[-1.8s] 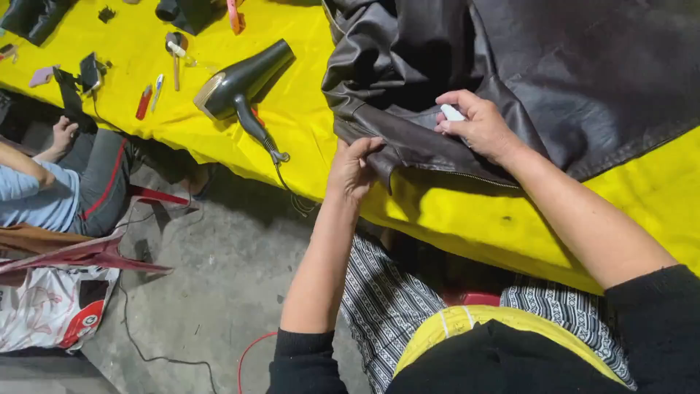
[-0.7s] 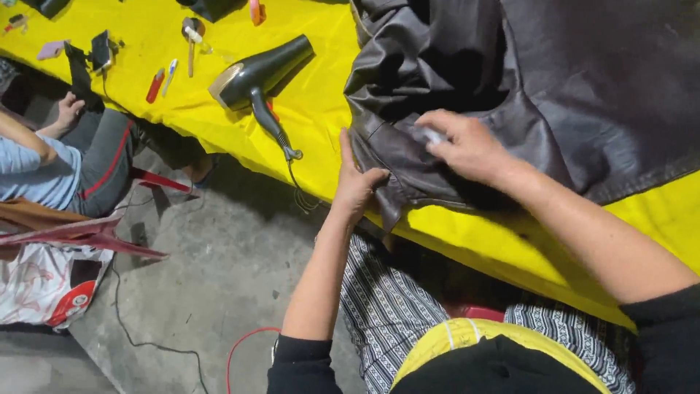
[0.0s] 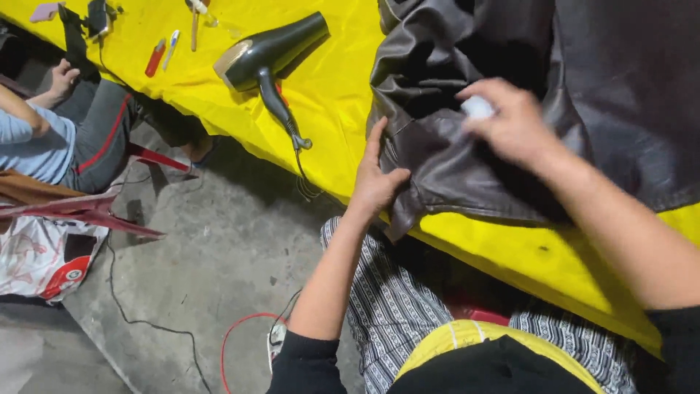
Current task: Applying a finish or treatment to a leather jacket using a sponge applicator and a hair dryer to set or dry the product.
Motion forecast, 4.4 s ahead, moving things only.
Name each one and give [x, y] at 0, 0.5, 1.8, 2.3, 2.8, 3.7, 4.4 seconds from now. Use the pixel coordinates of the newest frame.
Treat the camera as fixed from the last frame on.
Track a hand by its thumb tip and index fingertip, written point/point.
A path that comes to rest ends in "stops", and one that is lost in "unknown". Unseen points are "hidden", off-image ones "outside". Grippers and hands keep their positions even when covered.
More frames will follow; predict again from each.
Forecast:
dark brown leather jacket: [541, 98] [534, 108] [560, 91] [560, 91] [560, 91] [560, 91] [566, 101]
black and gold hair dryer: [265, 55] [265, 55] [265, 55] [268, 45] [249, 46] [355, 155] [356, 143]
small clear spray bottle with white top: [477, 108] [434, 145] hidden hidden hidden hidden hidden
left hand: [407, 171]/[386, 118] [405, 171]/[383, 120] [381, 140]/[352, 113] [279, 75]/[273, 95] [266, 81]/[255, 88] [360, 238]/[347, 207] [367, 232]/[348, 191]
right hand: [464, 128]/[459, 97] [425, 162]/[412, 136] unknown

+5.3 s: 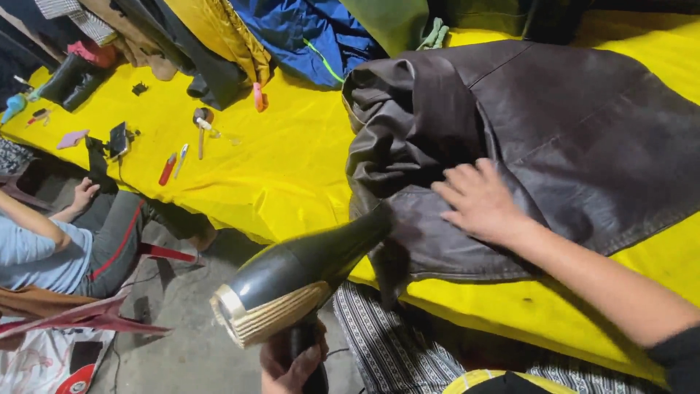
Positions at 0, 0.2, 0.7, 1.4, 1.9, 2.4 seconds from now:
black and gold hair dryer: [293, 282] [331, 283] [389, 257] [270, 147] [275, 145] [268, 146]
left hand: [319, 347]/[310, 321] [347, 357]/[335, 319] [375, 326]/[376, 297] [270, 174]/[276, 181] [276, 167]/[286, 180] [358, 212]/[340, 185]
right hand: [439, 220]/[433, 190] [468, 228]/[464, 192] [479, 224]/[471, 192] [477, 226]/[475, 193] [477, 225]/[475, 194] [466, 209]/[461, 179]

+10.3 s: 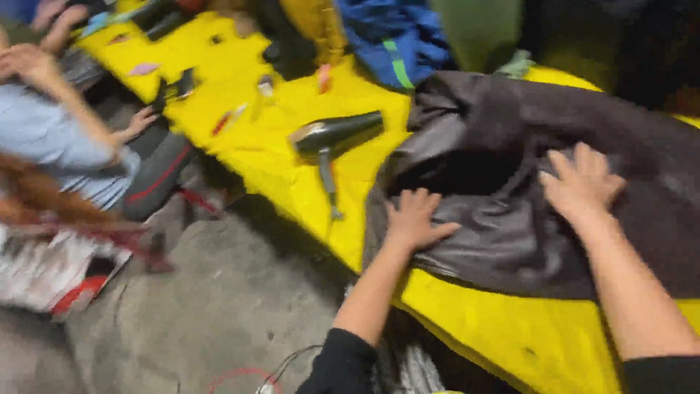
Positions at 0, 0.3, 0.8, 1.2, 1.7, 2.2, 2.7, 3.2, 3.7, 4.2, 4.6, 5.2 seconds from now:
dark brown leather jacket: [530, 186] [570, 196] [567, 206] [555, 201] stops
small blue sponge applicator: hidden hidden hidden hidden outside outside outside outside [550, 186] [580, 195] [556, 184] [534, 204]
left hand: [458, 226]/[438, 196] [466, 231]/[442, 197] [500, 219]/[501, 203] [508, 222]/[485, 184] [506, 231]/[482, 184] [504, 226]/[481, 185] [506, 227]/[484, 187] [507, 228]/[498, 189] [513, 237]/[499, 185] [514, 242]/[489, 191] [515, 244]/[488, 190] [511, 228]/[489, 187]
right hand: [537, 176]/[547, 158] [476, 252]/[475, 222] [500, 261]/[502, 235] [584, 192]/[601, 172] [563, 243]/[577, 215] [653, 268]/[659, 246] outside outside [530, 205]/[527, 194] [579, 201]/[576, 193] [546, 193]/[543, 187] [518, 221]/[515, 221]

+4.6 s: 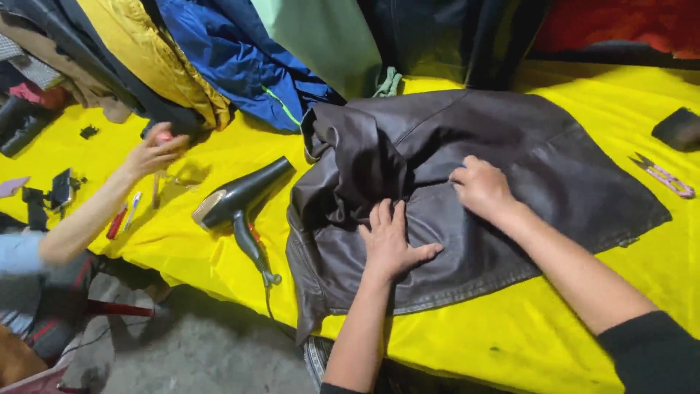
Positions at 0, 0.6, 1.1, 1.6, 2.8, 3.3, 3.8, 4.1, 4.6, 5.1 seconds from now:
small blue sponge applicator: [454, 181] [443, 205] [431, 230] hidden [544, 146] [458, 243] hidden hidden hidden hidden
left hand: [440, 251]/[400, 205] [432, 235]/[401, 201] [443, 265]/[416, 205] [444, 268]/[414, 206] [442, 261]/[413, 203] [442, 248]/[413, 206] stops
right hand: [452, 188]/[448, 184] [437, 224]/[435, 224] [434, 229]/[429, 224] [443, 206]/[437, 202] [550, 141]/[546, 137] [463, 248]/[455, 241] [484, 212]/[481, 205] [456, 203]/[452, 197] [463, 198]/[458, 193] [470, 255]/[463, 248]

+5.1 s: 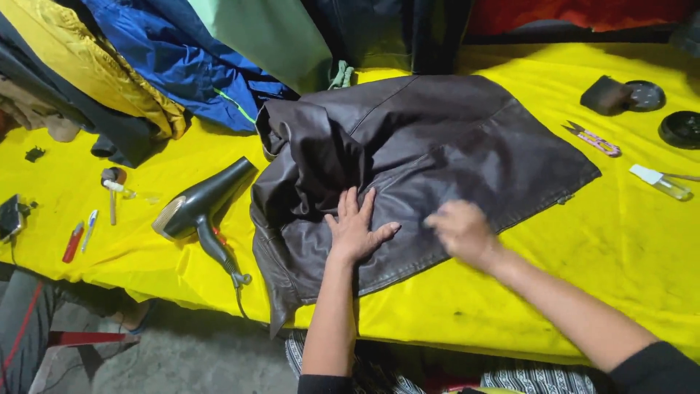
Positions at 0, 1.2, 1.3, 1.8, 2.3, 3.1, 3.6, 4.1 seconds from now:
small blue sponge applicator: hidden hidden hidden hidden hidden [487, 212] [471, 206] [428, 202]
left hand: [400, 225]/[373, 191] [379, 213]/[365, 188] [380, 213]/[365, 187] [390, 217]/[366, 189] stops
right hand: [430, 232]/[423, 227] [396, 193]/[391, 188] [411, 172]/[409, 166] [415, 175]/[412, 169] [421, 238]/[418, 230] [484, 223]/[479, 216] [475, 213]/[470, 207] [436, 203]/[431, 197]

